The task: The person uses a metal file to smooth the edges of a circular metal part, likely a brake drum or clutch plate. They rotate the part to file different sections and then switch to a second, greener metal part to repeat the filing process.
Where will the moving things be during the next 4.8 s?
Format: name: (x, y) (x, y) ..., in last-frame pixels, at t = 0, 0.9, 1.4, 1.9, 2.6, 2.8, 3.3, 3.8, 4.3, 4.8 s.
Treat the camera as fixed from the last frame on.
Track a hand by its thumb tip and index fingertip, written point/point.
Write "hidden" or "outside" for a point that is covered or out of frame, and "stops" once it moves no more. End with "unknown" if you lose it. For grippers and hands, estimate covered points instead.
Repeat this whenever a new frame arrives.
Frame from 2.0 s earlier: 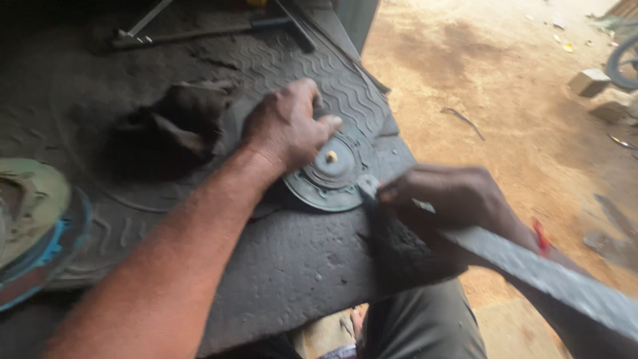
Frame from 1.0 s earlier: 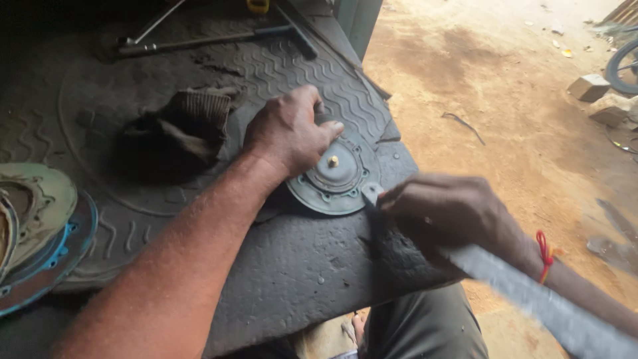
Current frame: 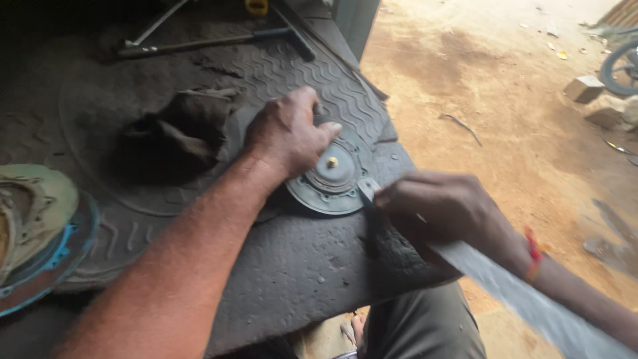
round grey-green metal plate with brass center: (331, 166) (332, 163) (330, 143) (351, 89) (319, 157) (316, 160) (321, 160) (322, 165) (320, 158) (323, 159)
long flat metal file blade: (480, 268) (493, 261) (465, 270) (458, 267) (479, 278) (504, 268) (491, 250) (491, 268) (499, 243) (488, 256)
left hand: (339, 124)/(316, 109) (341, 125)/(317, 106) (330, 99)/(311, 89) (346, 67)/(346, 37) (332, 132)/(319, 108) (327, 142)/(320, 109) (328, 145)/(325, 113) (333, 147)/(326, 112) stops
right hand: (392, 209)/(382, 202) (393, 204)/(390, 199) (385, 204)/(386, 199) (386, 204)/(386, 195) (389, 217)/(385, 212) (399, 209)/(395, 202) (385, 202)/(384, 197) (383, 205)/(375, 202) (384, 203)/(379, 198) (391, 200)/(385, 194)

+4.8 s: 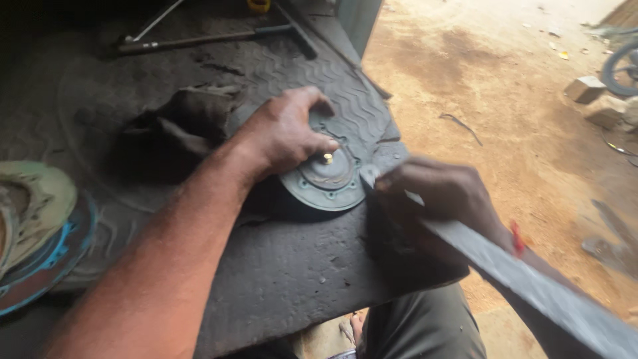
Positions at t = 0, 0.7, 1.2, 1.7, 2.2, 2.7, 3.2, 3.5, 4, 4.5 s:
round grey-green metal plate with brass center: (325, 163) (324, 163) (322, 180) (336, 182) (369, 176) (375, 177) (366, 172) (359, 165) (345, 177) (341, 176)
long flat metal file blade: (490, 259) (506, 252) (510, 218) (550, 171) (459, 106) (386, 128) (389, 124) (386, 168) (556, 121) (493, 188)
left hand: (336, 147)/(332, 112) (332, 150)/(327, 119) (332, 154)/(344, 136) (354, 137)/(358, 135) (391, 136)/(386, 129) (395, 140)/(385, 128) (385, 133)/(379, 126) (369, 124)/(362, 123) (362, 154)/(332, 127) (357, 155)/(336, 123)
right hand: (393, 203)/(387, 197) (400, 190)/(400, 185) (410, 189)/(407, 181) (480, 189)/(468, 173) (468, 167)/(445, 159) (424, 150)/(416, 164) (432, 160)/(428, 177) (437, 182)/(433, 198) (484, 150)/(486, 141) (416, 171)/(409, 156)

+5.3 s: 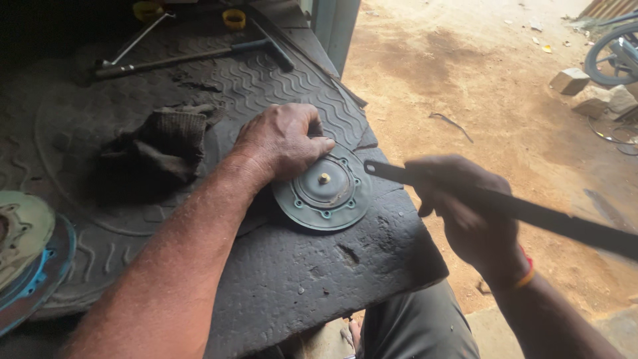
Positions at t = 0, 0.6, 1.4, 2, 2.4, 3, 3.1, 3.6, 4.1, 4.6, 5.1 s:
long flat metal file blade: (508, 206) (490, 214) (477, 224) (466, 240) (490, 227) (491, 272) (488, 276) (483, 287) (477, 284) (475, 289) (477, 289)
left hand: (330, 143)/(314, 133) (339, 148)/(311, 138) (343, 150)/(313, 134) (342, 150)/(314, 134) (345, 158)/(313, 135) (338, 151)/(316, 139) (338, 149)/(316, 138) (339, 154)/(319, 140) (327, 131)/(311, 152) (322, 152)/(322, 138) (321, 153)/(320, 141)
right hand: (429, 190)/(412, 175) (400, 192)/(387, 177) (365, 175)/(367, 158) (357, 187)/(359, 157) (360, 178)/(368, 165) (380, 224)/(375, 205) (381, 238)/(376, 218) (381, 240)/(381, 221) (383, 238)/(374, 220) (384, 242)/(376, 226) (384, 244)/(377, 227)

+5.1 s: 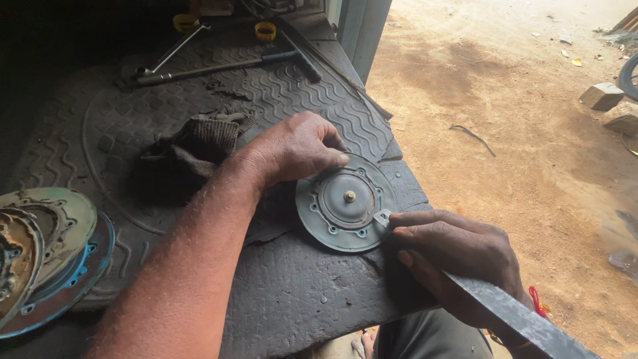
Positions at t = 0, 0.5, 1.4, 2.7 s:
long flat metal file blade: (496, 302) (494, 301) (493, 306) (529, 267)
left hand: (342, 162)/(340, 151) (344, 170)/(340, 153) (350, 156)/(356, 143) (356, 211)/(343, 178)
right hand: (403, 253)/(396, 236) (403, 252)/(397, 236) (403, 254)/(396, 238) (417, 225)/(413, 218)

